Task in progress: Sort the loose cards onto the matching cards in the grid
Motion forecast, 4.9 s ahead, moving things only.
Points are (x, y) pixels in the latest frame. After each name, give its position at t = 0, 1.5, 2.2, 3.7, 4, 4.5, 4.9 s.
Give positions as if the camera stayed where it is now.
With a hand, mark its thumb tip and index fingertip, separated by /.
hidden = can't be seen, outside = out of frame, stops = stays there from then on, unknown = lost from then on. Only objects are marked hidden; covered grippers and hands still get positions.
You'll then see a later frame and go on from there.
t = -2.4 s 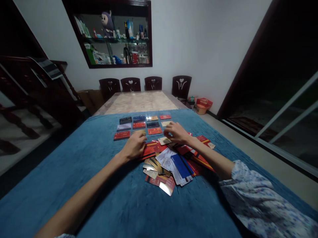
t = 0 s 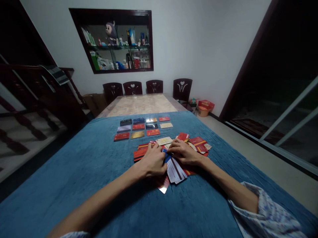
blue card: (167, 155) (168, 144) (170, 143) (158, 141) (152, 136) (143, 129) (140, 123)
left hand: (166, 163)/(164, 160) (159, 144)/(164, 141) (159, 147)/(166, 139) (151, 147)/(155, 140) (146, 143)/(149, 135) (140, 134)/(141, 129) (136, 129)/(137, 124)
right hand: (172, 155)/(166, 155) (176, 143)/(170, 140) (177, 147)/(170, 138) (165, 146)/(161, 137) (159, 142)/(156, 134) (151, 133)/(149, 128) (147, 127)/(145, 123)

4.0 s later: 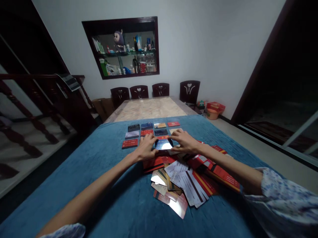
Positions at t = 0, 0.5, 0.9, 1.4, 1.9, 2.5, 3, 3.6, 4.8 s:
blue card: (163, 144) (153, 135) (149, 128) (147, 125) stops
left hand: (156, 150)/(160, 142) (149, 141)/(150, 135) (145, 135)/(146, 129) (144, 130)/(145, 125) (143, 129)/(144, 127) (143, 130)/(144, 127) (144, 130)/(144, 128) (142, 127)/(145, 122) (162, 140)/(163, 143)
right hand: (171, 150)/(166, 140) (161, 140)/(158, 133) (156, 133)/(154, 128) (154, 127)/(152, 124) (154, 128)/(151, 124) (155, 128)/(151, 126) (153, 129)/(152, 126) (154, 129)/(151, 122) (176, 138)/(174, 140)

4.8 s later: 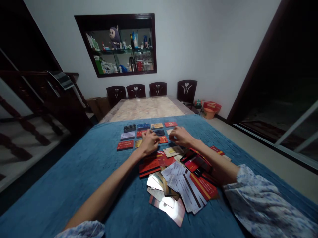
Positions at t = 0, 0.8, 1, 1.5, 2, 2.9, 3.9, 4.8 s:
cream card with gold lettering: (172, 151) (172, 150) (170, 150) (171, 146) (174, 147) (176, 144) (174, 130) (174, 131)
left hand: (159, 142)/(160, 145) (169, 155)/(167, 151) unknown
right hand: (173, 139)/(171, 141) (176, 155)/(173, 148) (176, 151)/(172, 145) (175, 148)/(174, 144) (177, 141)/(176, 143) unknown

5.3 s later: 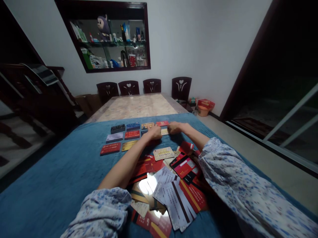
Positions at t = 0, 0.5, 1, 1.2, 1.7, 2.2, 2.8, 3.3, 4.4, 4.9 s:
red card with gold emblem: (184, 165) (184, 165) (184, 165) (184, 165) (184, 165) (186, 166) (186, 164) (183, 158) (185, 153) (187, 156)
left hand: (159, 136)/(160, 135) (161, 135)/(162, 134) (166, 142)/(167, 143) (169, 150)/(170, 150) (185, 173)/(181, 165) (184, 175)/(182, 169) (183, 170)/(178, 172) (176, 162)/(178, 161) (174, 155)/(179, 153) (180, 155)/(185, 151)
right hand: (171, 134)/(170, 133) (171, 132)/(169, 128) (180, 137)/(178, 138) (183, 145)/(182, 145) (190, 164)/(187, 162) (191, 170)/(183, 162) (190, 166)/(185, 162) (192, 155)/(185, 155) (193, 149)/(190, 148) (189, 155)/(184, 148)

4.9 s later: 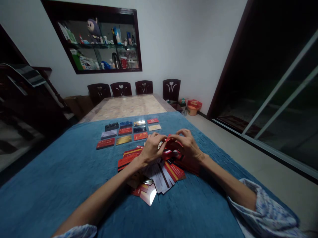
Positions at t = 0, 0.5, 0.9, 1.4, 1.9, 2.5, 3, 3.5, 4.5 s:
red card with gold emblem: (170, 143) (167, 147) (166, 147) (164, 145) (163, 144) (154, 142) (143, 138) (140, 136) (141, 137)
left hand: (164, 143)/(168, 140) (159, 147)/(162, 147) (157, 150)/(164, 145) (155, 149)/(162, 142) (156, 149)/(160, 140) (146, 150)/(149, 140) (136, 144)/(139, 138) stops
right hand: (171, 143)/(168, 138) (172, 146)/(168, 143) (172, 146)/(167, 143) (170, 148)/(167, 140) (171, 147)/(166, 138) (161, 147)/(156, 138) (150, 142)/(148, 136) (147, 139)/(146, 135) (147, 139)/(147, 137)

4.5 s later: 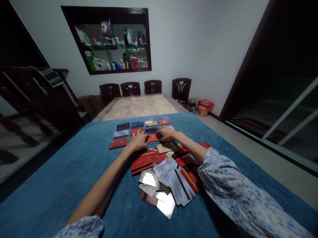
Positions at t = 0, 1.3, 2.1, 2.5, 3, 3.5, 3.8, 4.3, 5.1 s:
red card with black stripe: (142, 165) (142, 165) (142, 165) (142, 166) (140, 160) (139, 160) (139, 159) (139, 156) (139, 154)
left hand: (147, 142)/(149, 140) (145, 144)/(148, 143) (137, 168)/(139, 163) (134, 173)/(139, 166) (131, 164)/(136, 160) (129, 163)/(135, 153) (130, 162)/(135, 151) (130, 160)/(134, 149) (134, 160)/(136, 147)
right hand: (159, 140)/(158, 138) (159, 140)/(158, 139) (152, 164)/(148, 159) (154, 168)/(149, 165) (149, 158)/(146, 159) (147, 159)/(142, 151) (148, 157)/(141, 151) (150, 159)/(141, 147) (150, 155)/(144, 144)

